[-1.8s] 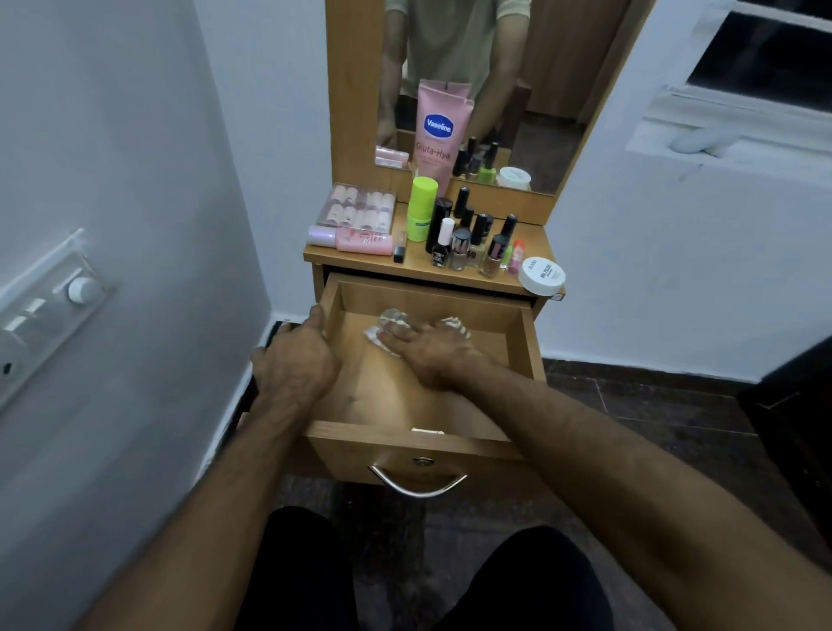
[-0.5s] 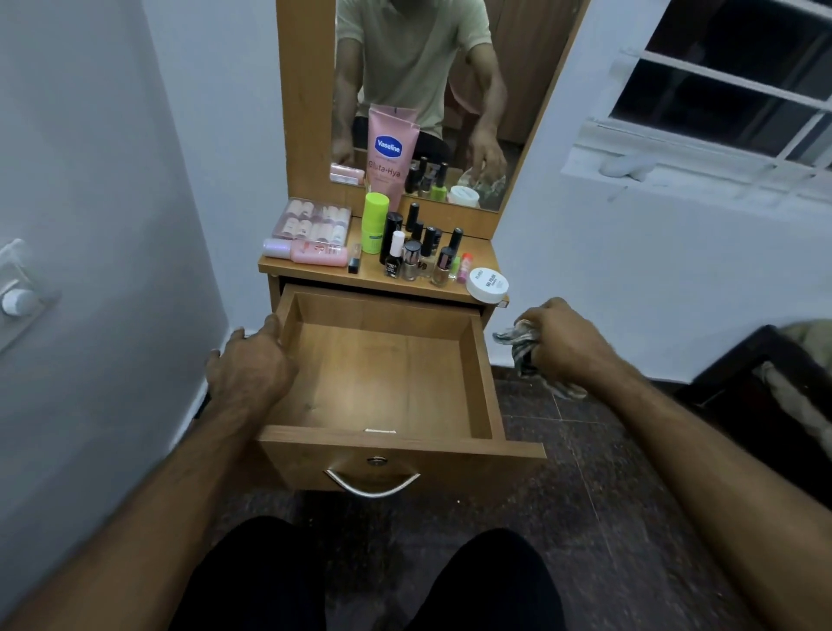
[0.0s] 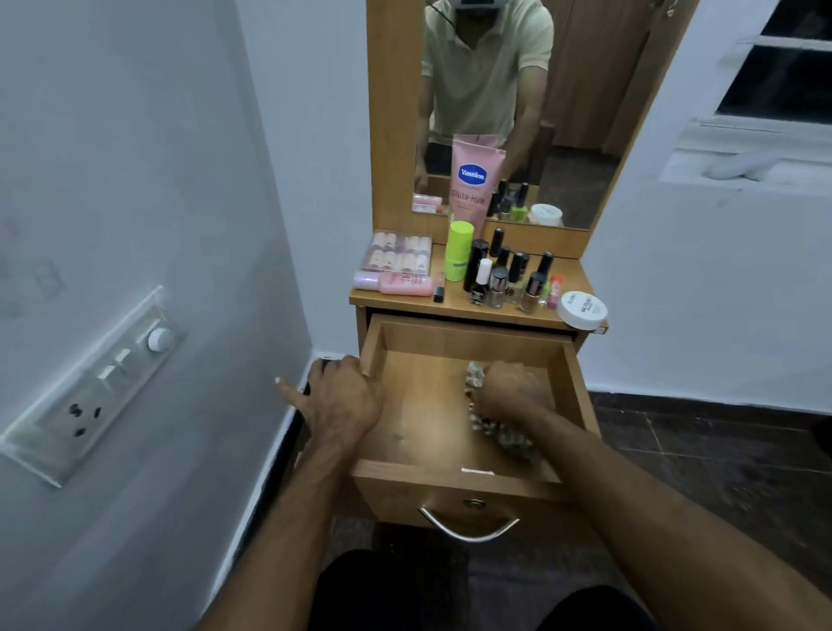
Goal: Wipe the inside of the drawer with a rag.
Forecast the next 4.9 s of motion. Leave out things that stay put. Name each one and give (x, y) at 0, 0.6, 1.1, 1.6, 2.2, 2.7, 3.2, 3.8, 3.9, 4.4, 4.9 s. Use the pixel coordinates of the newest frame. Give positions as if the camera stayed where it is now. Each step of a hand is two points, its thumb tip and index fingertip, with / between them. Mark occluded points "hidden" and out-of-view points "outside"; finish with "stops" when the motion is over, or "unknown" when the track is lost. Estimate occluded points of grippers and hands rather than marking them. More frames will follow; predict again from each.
green and white checked rag: (489, 410) (418, 417) (367, 356) (422, 397) (400, 388) (363, 361) (369, 409) (355, 436) (373, 418) (363, 357) (383, 339)
left hand: (363, 379)/(362, 374) (354, 376)/(369, 363) (354, 395)/(361, 396) (345, 403)/(355, 391) (338, 405)/(355, 398) (340, 404)/(354, 398) (353, 392)/(351, 402) (325, 381)/(330, 373) (330, 380)/(335, 378) (350, 385)/(352, 401) (355, 382)/(347, 359)
right hand: (484, 396)/(490, 396) (389, 390)/(390, 382) (367, 327)/(350, 312) (412, 368)/(419, 366) (393, 351)/(373, 350) (372, 330)/(344, 311) (352, 387)/(345, 373) (353, 427)/(339, 427) (366, 385)/(352, 384) (382, 373)/(346, 338) (403, 353)/(390, 308)

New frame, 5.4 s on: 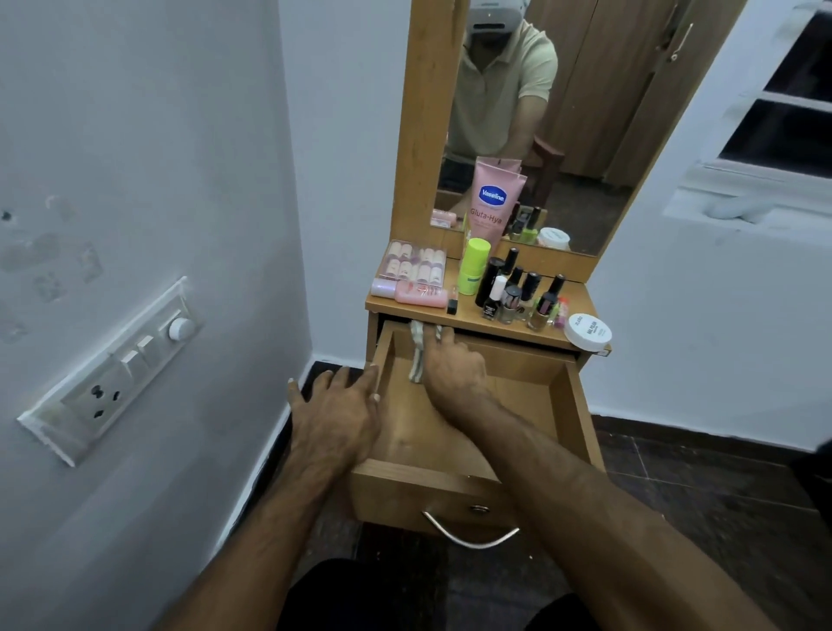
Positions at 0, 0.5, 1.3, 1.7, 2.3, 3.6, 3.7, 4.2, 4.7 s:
green and white checked rag: (419, 350) (538, 382) (563, 440) (570, 457) (579, 467) (535, 495) (534, 496) (437, 484) (390, 477)
left hand: (378, 389)/(372, 356) (379, 390)/(374, 359) (401, 399)/(378, 371) (402, 402)/(379, 370) (399, 403)/(376, 374) (381, 398)/(360, 377) (350, 409)/(322, 395) (339, 419)/(310, 408) (321, 450)/(311, 457)
right hand: (438, 369)/(435, 324) (555, 380)/(559, 370) (586, 436)/(576, 409) (590, 455)/(572, 424) (603, 467)/(573, 439) (539, 498)/(520, 450) (544, 500)/(521, 454) (442, 480)/(425, 445) (376, 462)/(384, 442)

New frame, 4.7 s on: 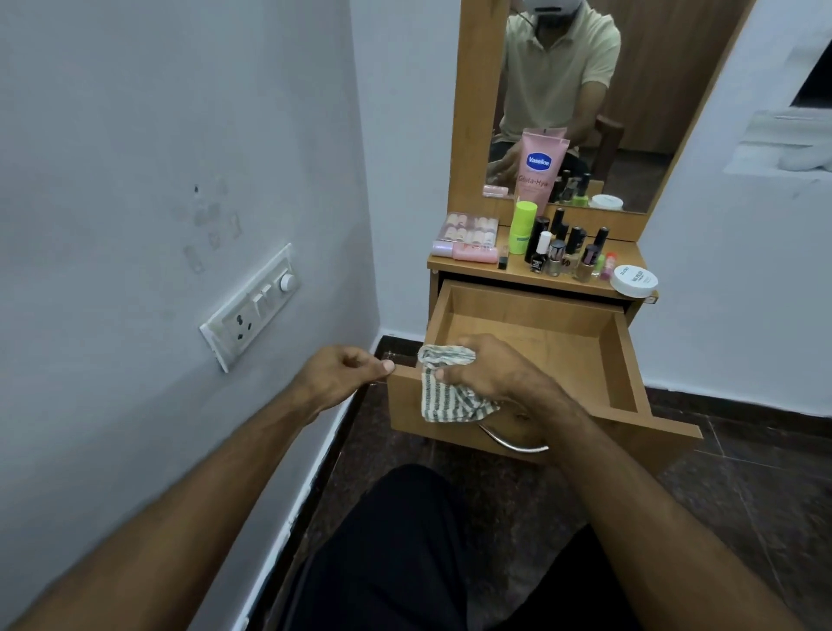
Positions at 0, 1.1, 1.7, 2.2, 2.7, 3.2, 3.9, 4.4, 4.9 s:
green and white checked rag: (450, 385) (444, 384) (423, 379) (428, 351) (433, 337) (430, 353) (431, 334) (429, 347) (421, 352)
left hand: (396, 361)/(388, 371) (394, 368)/(386, 373) (398, 367)/(380, 372) (394, 365)/(374, 357) (392, 374)/(386, 375) (388, 374)/(382, 371) stops
right hand: (438, 372)/(444, 359) (432, 369)/(444, 354) (410, 362)/(427, 354) (417, 362)/(428, 346) (429, 332)/(432, 324) (427, 353)/(427, 340) (427, 330)/(428, 318) (424, 348)/(426, 339) (425, 362)/(422, 354)

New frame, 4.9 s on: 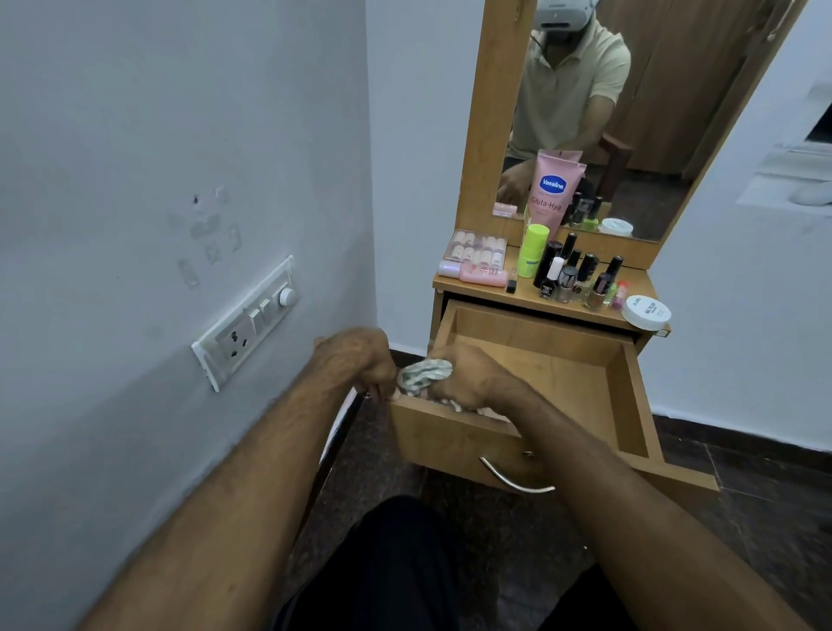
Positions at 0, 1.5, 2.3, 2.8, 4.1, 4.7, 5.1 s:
green and white checked rag: (424, 379) (453, 441) (577, 446) (640, 472) (546, 467) (498, 432) (502, 433)
left hand: (395, 401)/(380, 402) (407, 369)/(411, 367) (407, 367)/(411, 366) (406, 357)/(412, 357) (403, 353)/(407, 349) stops
right hand: (429, 390)/(425, 381) (466, 457)/(448, 427) (572, 460)/(579, 436) (653, 463)/(678, 469) (546, 456)/(563, 450) (504, 455)/(501, 420) (509, 451)/(503, 415)

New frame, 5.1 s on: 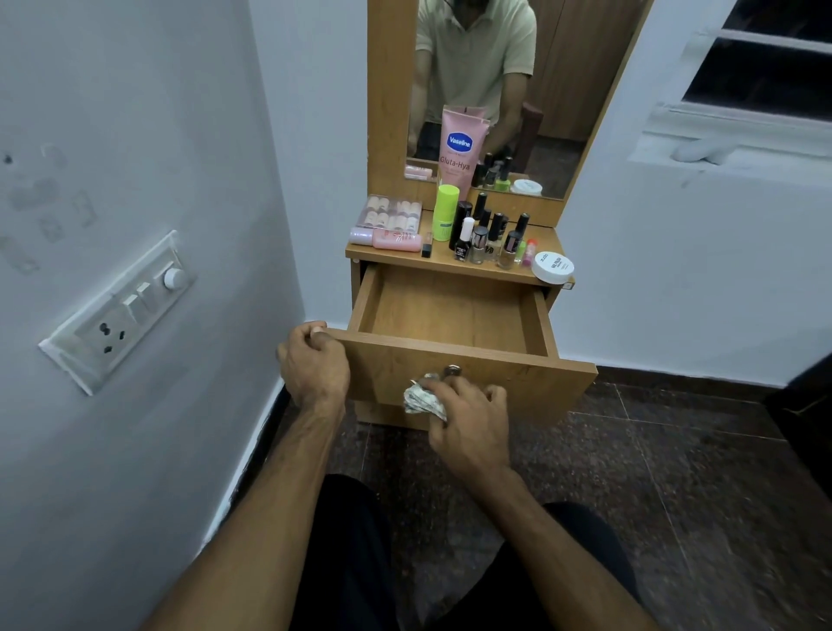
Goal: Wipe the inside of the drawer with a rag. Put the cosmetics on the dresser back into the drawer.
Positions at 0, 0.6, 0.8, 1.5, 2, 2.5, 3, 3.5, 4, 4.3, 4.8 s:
green and white checked rag: (424, 398) (428, 397) (451, 401) (483, 367) (527, 364) (522, 381) (484, 306) (504, 282) (559, 247) (596, 188) (544, 221)
left hand: (311, 332)/(317, 325) (309, 330)/(319, 326) (310, 330)/(319, 327) (312, 333)/(319, 334) (319, 340)/(319, 333) (371, 363)/(389, 348) (471, 285)/(478, 268) (482, 234)/(503, 211) (521, 224)/(530, 217) (573, 167)/(568, 155) (518, 207)/(518, 214)
right hand: (432, 415)/(424, 381) (443, 404)/(432, 376) (466, 404)/(455, 376) (497, 374)/(481, 347) (523, 351)/(525, 351) (508, 370)/(505, 373) (474, 348)/(490, 270) (503, 290)/(511, 266) (576, 248)/(577, 239) (605, 182)/(634, 182) (574, 205)/(567, 205)

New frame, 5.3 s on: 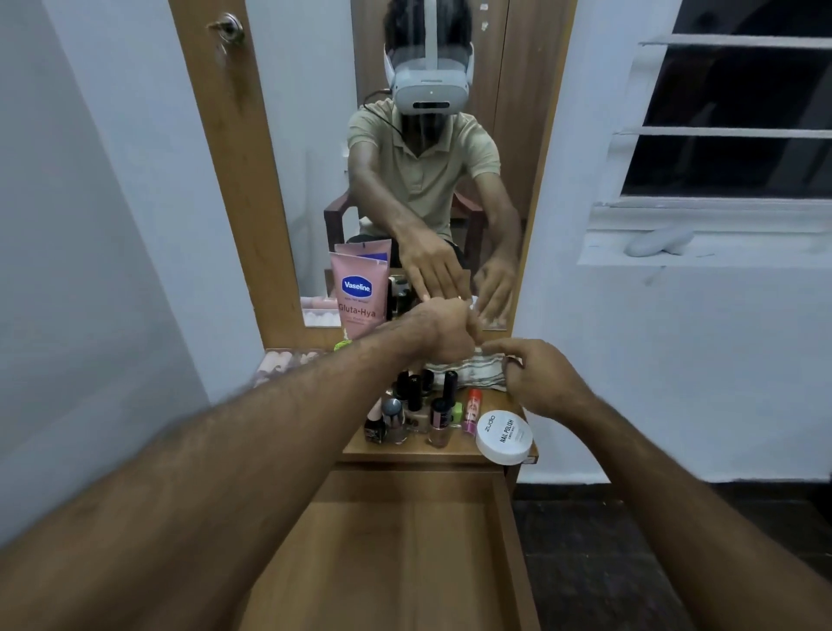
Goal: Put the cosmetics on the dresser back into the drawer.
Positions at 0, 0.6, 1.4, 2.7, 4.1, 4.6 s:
green nail polish bottle: (456, 412) (450, 374) (456, 560) (464, 516) (451, 546) hidden
beige nail polish bottle with black cap: (415, 406) (415, 406) (415, 406) (415, 406) (419, 512) (415, 523)
left hand: (469, 341)/(483, 341) (422, 353)/(429, 317) (430, 587)/(413, 528) (388, 553)/(384, 515) (410, 552)/(402, 497) (410, 550)/(404, 532)
right hand: (510, 363)/(480, 348) (457, 347)/(448, 330) (456, 543)/(443, 528) (464, 484)/(469, 478) (426, 483)/(414, 454) (407, 495)/(412, 469)

